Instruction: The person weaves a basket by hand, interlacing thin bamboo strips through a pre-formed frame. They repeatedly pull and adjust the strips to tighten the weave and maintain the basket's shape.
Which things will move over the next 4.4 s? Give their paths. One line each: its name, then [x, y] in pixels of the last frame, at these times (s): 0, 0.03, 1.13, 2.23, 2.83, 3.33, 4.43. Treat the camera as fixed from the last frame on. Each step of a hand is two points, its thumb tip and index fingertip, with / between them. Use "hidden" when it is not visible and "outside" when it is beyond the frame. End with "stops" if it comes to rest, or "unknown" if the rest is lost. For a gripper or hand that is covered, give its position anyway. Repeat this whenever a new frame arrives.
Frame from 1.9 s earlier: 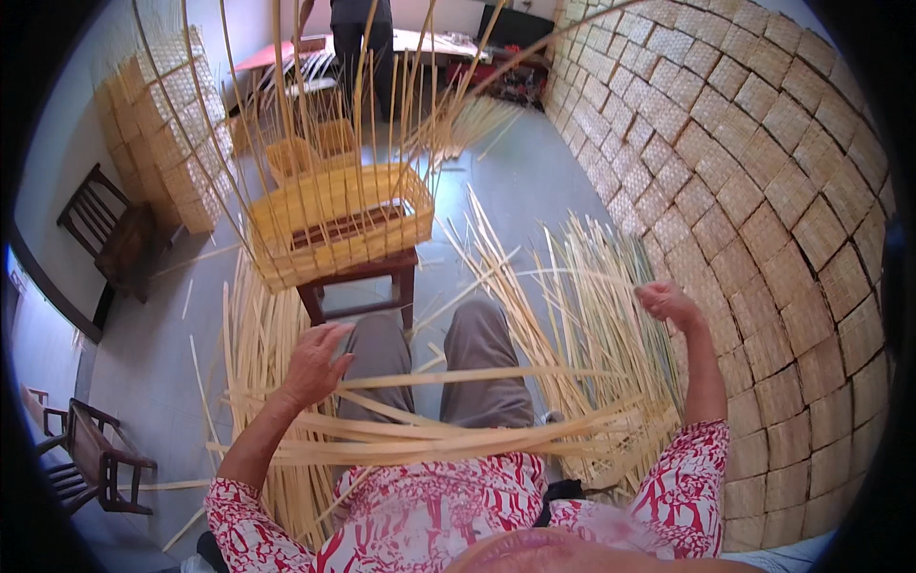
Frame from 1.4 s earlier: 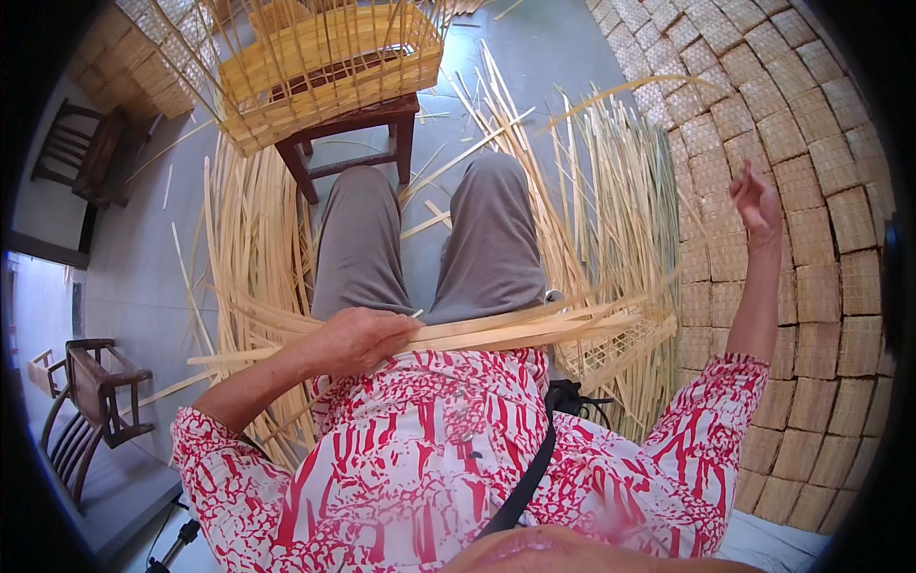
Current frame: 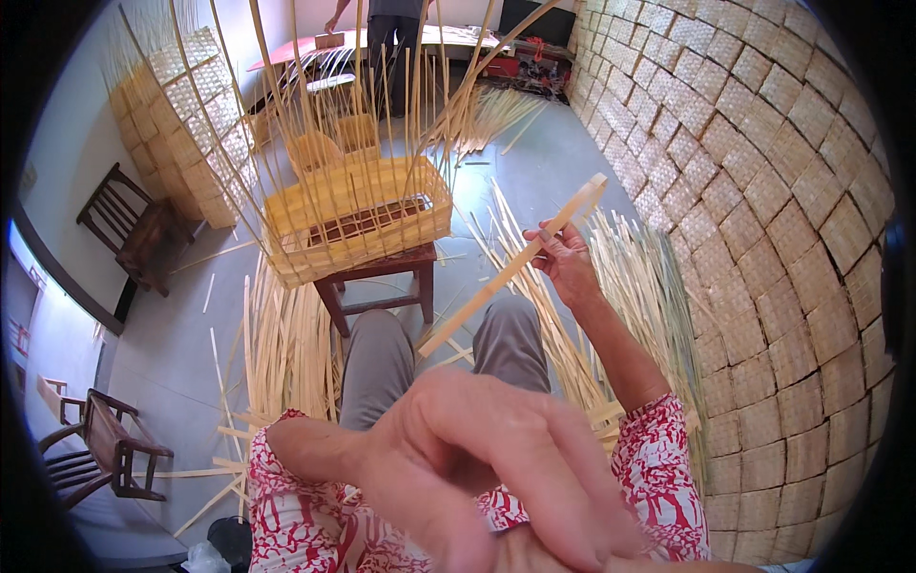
long bamboo weaving strip: [551, 232] [555, 231] [479, 205] [469, 210] [483, 208] [606, 186] [517, 203]
left hand: [391, 559]/[562, 550] [404, 550]/[565, 541] [424, 266]/[374, 213] [451, 168]/[445, 156] [465, 181]/[458, 178] [425, 210]/[444, 204] [332, 132]/[317, 112]
right hand: [546, 231]/[542, 226] [547, 232]/[543, 226] [467, 212]/[460, 208] [449, 229]/[443, 227] [465, 228]/[461, 227] [675, 201]/[669, 192] [507, 195]/[497, 191]

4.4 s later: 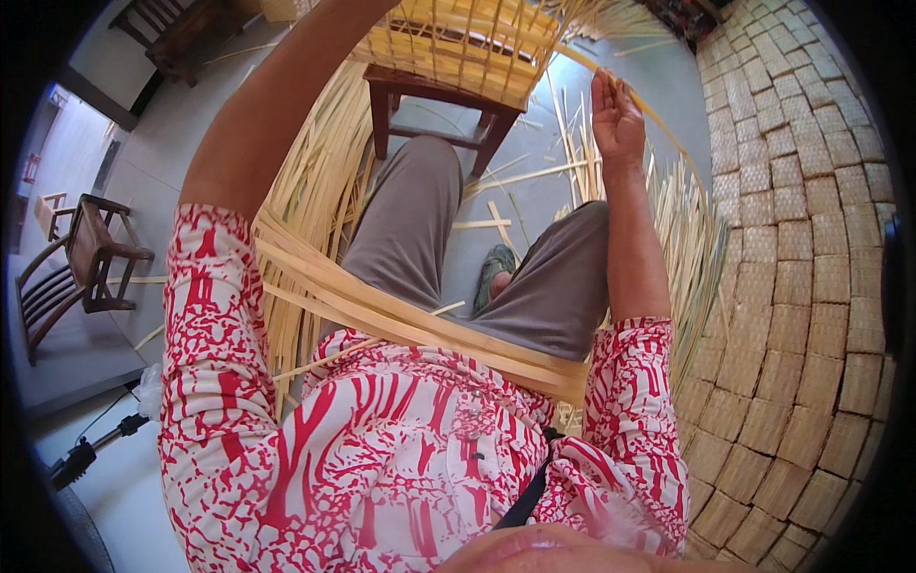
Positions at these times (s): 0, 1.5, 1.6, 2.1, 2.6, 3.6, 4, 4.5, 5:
partly woven bamboo basket: [458, 40] [463, 52] [467, 54] [481, 58] [486, 66] [500, 94] [516, 120] [524, 128] [491, 35]
long bamboo weaving strip: [630, 97] [551, 92] [546, 94] [545, 97] [553, 99] [634, 156] [642, 155] [630, 131] [619, 110]
left hand: outside [409, 42]/[414, 14] [405, 44]/[414, 7] [405, 45]/[415, 11] [408, 54]/[421, 33] [507, 90]/[508, 86] [489, 110]/[500, 104] [502, 123]/[513, 88] [465, 70]/[469, 67]
right hand: [623, 85]/[615, 76] [553, 96]/[560, 91] [552, 97]/[552, 98] [559, 99]/[547, 94] [559, 99]/[552, 95] [530, 100]/[532, 96] [523, 107]/[553, 110] [528, 115]/[549, 115] [508, 67]/[515, 62]

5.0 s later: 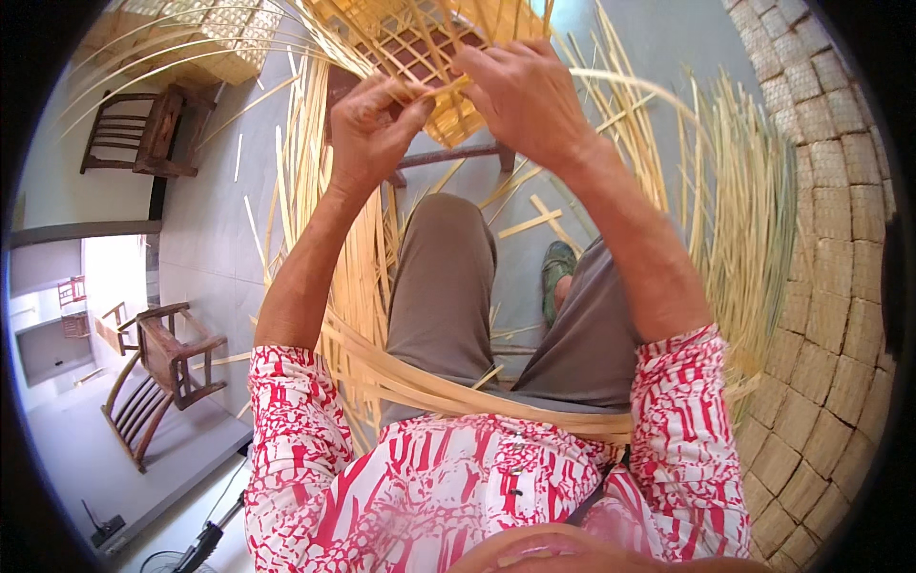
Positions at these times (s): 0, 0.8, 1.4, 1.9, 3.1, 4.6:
long bamboo weaving strip: [623, 79] [624, 144] [613, 188] [614, 187] [633, 86] [568, 70]
left hand: [424, 100]/[428, 94] [439, 89]/[434, 84] [445, 91]/[437, 89] [449, 84]/[443, 81] [444, 75]/[440, 71] [481, 105]/[490, 85]
right hand: [465, 81]/[470, 71] [479, 52]/[472, 56] [443, 51]/[442, 47] [488, 63]/[494, 68] [579, 30]/[558, 38] [547, 46]/[545, 63]

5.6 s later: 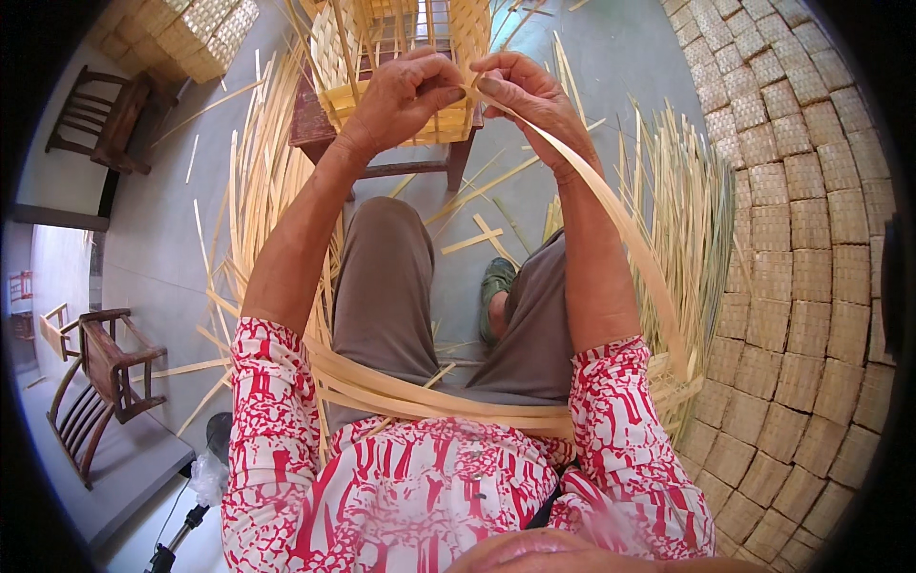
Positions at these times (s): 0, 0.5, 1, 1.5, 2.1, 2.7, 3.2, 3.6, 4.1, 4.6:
partly woven bamboo basket: [401, 60] [399, 78] [400, 109] [400, 138] [405, 164] [414, 154] [399, 59] [400, 49] [405, 26] [412, 27]
long bamboo weaving strip: [601, 193] [582, 89] [576, 122] hidden hidden hidden [414, 91] [498, 79] [562, 263] [568, 224]
left hand: [458, 94]/[452, 82] [459, 73]/[455, 68] [414, 109]/[413, 104] [403, 119]/[407, 120] [388, 153]/[385, 135] [398, 142]/[400, 114] [366, 110]/[362, 109] [376, 108]/[371, 104] [368, 107]/[363, 104] [376, 102]/[370, 99]
right hand: [490, 79]/[474, 67] [516, 83]/[506, 83] [449, 101]/[456, 102] [437, 110]/[465, 105] [417, 133]/[445, 119] [417, 132]/[443, 113] [449, 83]/[444, 77] [487, 56]/[477, 55] [409, 72]/[415, 80] [491, 39]/[485, 48]

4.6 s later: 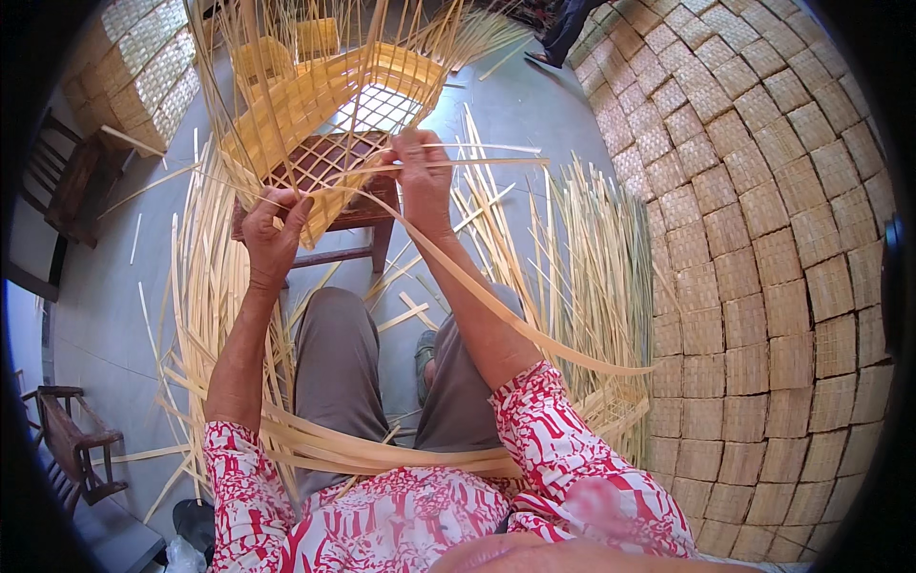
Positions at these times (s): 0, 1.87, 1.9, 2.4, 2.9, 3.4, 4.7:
partly woven bamboo basket: [336, 129] [327, 163] [326, 161] [332, 152] [330, 159] [316, 162] [309, 152]
long bamboo weaving strip: [479, 294] [410, 171] [413, 173] [529, 207] [540, 116] [447, 172] [468, 264]
left hand: [308, 200]/[302, 197] [342, 201]/[348, 186] [344, 195]/[349, 180] [347, 179]/[340, 173] [351, 160]/[348, 155] [294, 199]/[289, 174] [371, 171]/[361, 166]
right hand: [403, 136]/[397, 145] [414, 179]/[417, 158] [412, 181]/[417, 159] [375, 151]/[357, 140] [398, 155]/[391, 154] [434, 181]/[433, 166] [425, 133]/[438, 104]

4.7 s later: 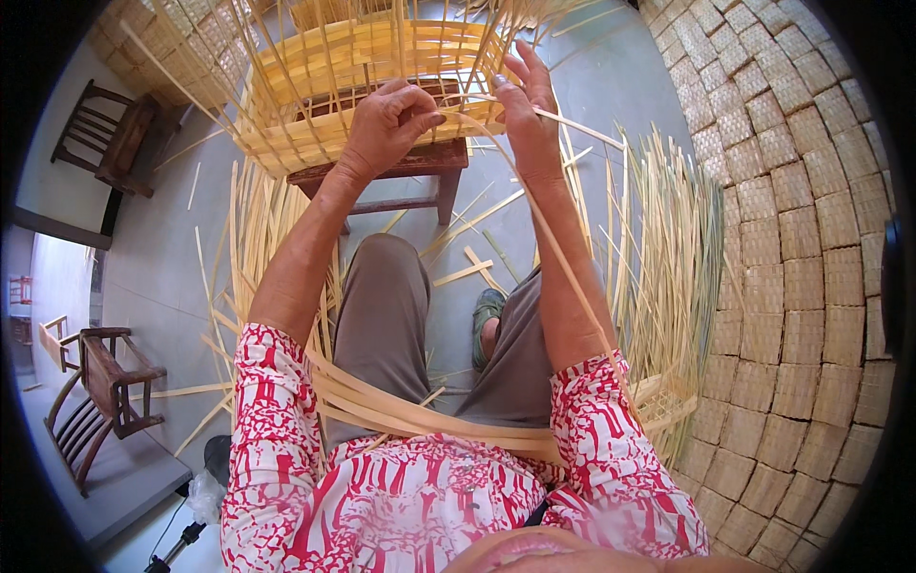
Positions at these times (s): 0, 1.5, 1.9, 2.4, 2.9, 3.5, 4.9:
partly woven bamboo basket: [372, 93] [401, 163] [419, 180] [410, 181] [408, 194] [412, 198] [359, 103]
long bamboo weaving strip: [541, 222] [567, 173] [576, 144] [561, 150] hidden hidden [487, 126]
left hand: [440, 116]/[429, 110] [372, 155]/[370, 139] [415, 150]/[410, 149] [403, 169]/[396, 173] [375, 184]/[380, 177] [384, 186]/[385, 152] [372, 160]/[366, 151]
right hand: [499, 77]/[513, 50] [449, 149]/[452, 148] [437, 144]/[446, 146] [419, 159]/[451, 156] [397, 177]/[441, 154] [397, 174]/[439, 151] [375, 143]/[373, 137]

